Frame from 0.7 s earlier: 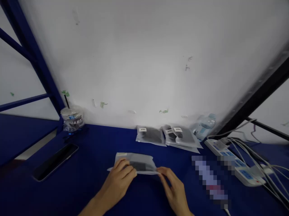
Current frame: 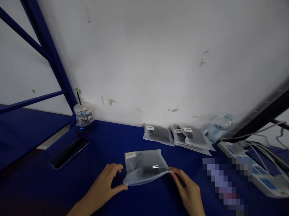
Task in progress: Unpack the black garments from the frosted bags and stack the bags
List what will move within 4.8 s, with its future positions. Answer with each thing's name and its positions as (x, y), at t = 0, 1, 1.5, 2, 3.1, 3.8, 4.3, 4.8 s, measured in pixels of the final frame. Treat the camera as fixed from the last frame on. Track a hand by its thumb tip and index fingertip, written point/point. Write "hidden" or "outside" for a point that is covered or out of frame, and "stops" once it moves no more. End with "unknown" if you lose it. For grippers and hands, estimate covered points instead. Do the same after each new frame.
frosted zip bag with label: (144, 167) (144, 163) (139, 158) (114, 131) stops
black garment: (148, 170) (147, 172) (141, 185) hidden (154, 175) (150, 171) (146, 183) (147, 173)
left hand: (126, 182)/(123, 171) (131, 180)/(125, 189) (124, 160)/(120, 167) (103, 136)/(100, 138) (128, 170)/(129, 169) (100, 188)/(105, 190) (114, 166)/(123, 158) (128, 161)/(133, 149)
right hand: (172, 175)/(169, 170) (151, 178)/(144, 163) (144, 201)/(137, 194) unknown

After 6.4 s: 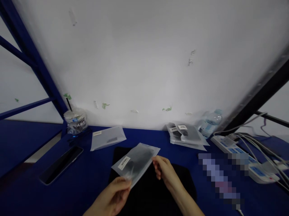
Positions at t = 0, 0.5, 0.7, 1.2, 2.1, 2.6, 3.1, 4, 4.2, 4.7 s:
frosted zip bag with label: (136, 163) (135, 163) (135, 163) (134, 163) (107, 137) stops
black garment: (137, 163) (137, 164) (136, 163) (133, 169) (134, 181) (145, 176) (151, 177) (147, 185) (142, 185) (145, 176)
right hand: (152, 157)/(154, 164) (156, 156)/(154, 163) (147, 172)/(140, 166) (146, 175)/(135, 166) (143, 178)/(140, 171) (164, 175)/(167, 156) (185, 161)/(184, 158) (192, 195)/(186, 185) (165, 169)/(158, 158) (171, 175)/(168, 165)

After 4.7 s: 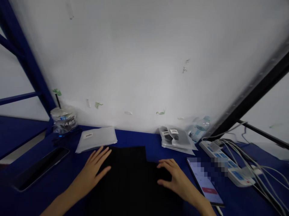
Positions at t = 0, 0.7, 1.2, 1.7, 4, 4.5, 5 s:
frosted zip bag with label: (181, 138) (181, 138) (181, 137) (137, 158) hidden (97, 139) (97, 139)
black garment: (180, 138) (180, 138) (180, 137) (136, 157) (127, 180) (123, 181) (138, 178)
left hand: (109, 165)/(112, 150) (112, 197)/(119, 174) (112, 197)/(118, 174) (125, 168)/(128, 181) unknown
right hand: (160, 179)/(157, 169) (170, 152)/(168, 149) (180, 144)/(178, 143) (139, 178)/(132, 175) (133, 197)/(124, 182) (123, 188)/(119, 185) (160, 169)/(160, 162)

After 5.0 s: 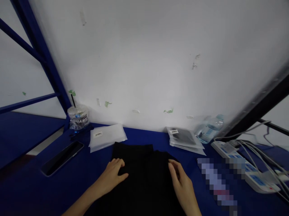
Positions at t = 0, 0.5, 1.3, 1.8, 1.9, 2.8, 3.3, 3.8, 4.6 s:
frosted zip bag with label: (184, 137) (184, 137) (184, 137) (184, 137) (184, 137) (184, 137) (184, 137) (188, 135) (154, 167)
black garment: (147, 173) (148, 171) (148, 186) (148, 182) (144, 182) (147, 175) (148, 174) (145, 197) (145, 197)
black garment: (183, 136) (183, 136) (183, 136) (183, 136) (183, 136) (183, 136) (183, 136) (185, 136) (148, 167)
left hand: (127, 172)/(124, 170) (116, 156)/(116, 154) (106, 204)/(110, 207) (103, 191)/(113, 180) (107, 181)/(117, 168) (136, 213)/(143, 180) (134, 213)/(141, 180) (132, 196)/(137, 172) (136, 176)/(135, 189)
right hand: (168, 166)/(168, 159) (178, 161)/(176, 160) (172, 165)/(170, 160) (187, 184)/(185, 178) (173, 176)/(171, 169) (166, 165)/(164, 152) (172, 159)/(172, 153) (186, 141)/(184, 140) (137, 183)/(132, 193)

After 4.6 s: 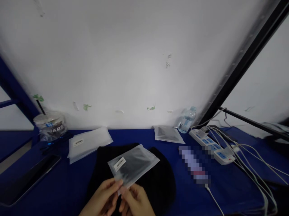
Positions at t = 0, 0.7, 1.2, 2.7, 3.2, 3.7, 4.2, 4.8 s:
frosted zip bag with label: (133, 165) (129, 169) (129, 167) (113, 143) (87, 141) stops
black garment: (133, 166) (129, 169) (127, 167) (115, 176) (110, 184) (123, 175) (127, 172) (120, 181)
left hand: (122, 178)/(122, 191) (109, 179)/(102, 197) (110, 176)/(101, 196) (96, 134)/(102, 132) (96, 158)/(97, 157) (109, 176)/(108, 175) (98, 166)/(100, 160) (88, 196)/(95, 193)
right hand: (122, 185)/(119, 196) (151, 164)/(151, 175) (150, 166)/(148, 180) (122, 188)/(118, 180) (107, 198)/(107, 186) (147, 170)/(150, 155) (167, 156)/(171, 151) (169, 169)/(165, 165)

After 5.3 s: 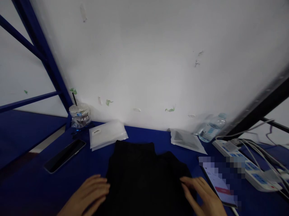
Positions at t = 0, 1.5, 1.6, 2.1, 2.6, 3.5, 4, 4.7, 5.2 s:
frosted zip bag: (187, 140) (187, 140) (187, 140) (187, 139) (150, 154) (144, 166) (142, 168) (141, 167) (141, 152)
black garment: (144, 180) (157, 162) (159, 162) (151, 189) stops
black garment: (185, 140) (185, 140) (185, 140) (185, 138) (149, 155) (144, 167) (142, 169) (143, 175) (141, 175)
left hand: (103, 197)/(112, 189) (130, 162)/(134, 148) (131, 161)/(134, 148) (130, 161)/(133, 149) (132, 164)/(138, 178) (128, 177)/(118, 197) (125, 177)/(107, 200) (131, 179)/(121, 197) (123, 144)/(128, 145)

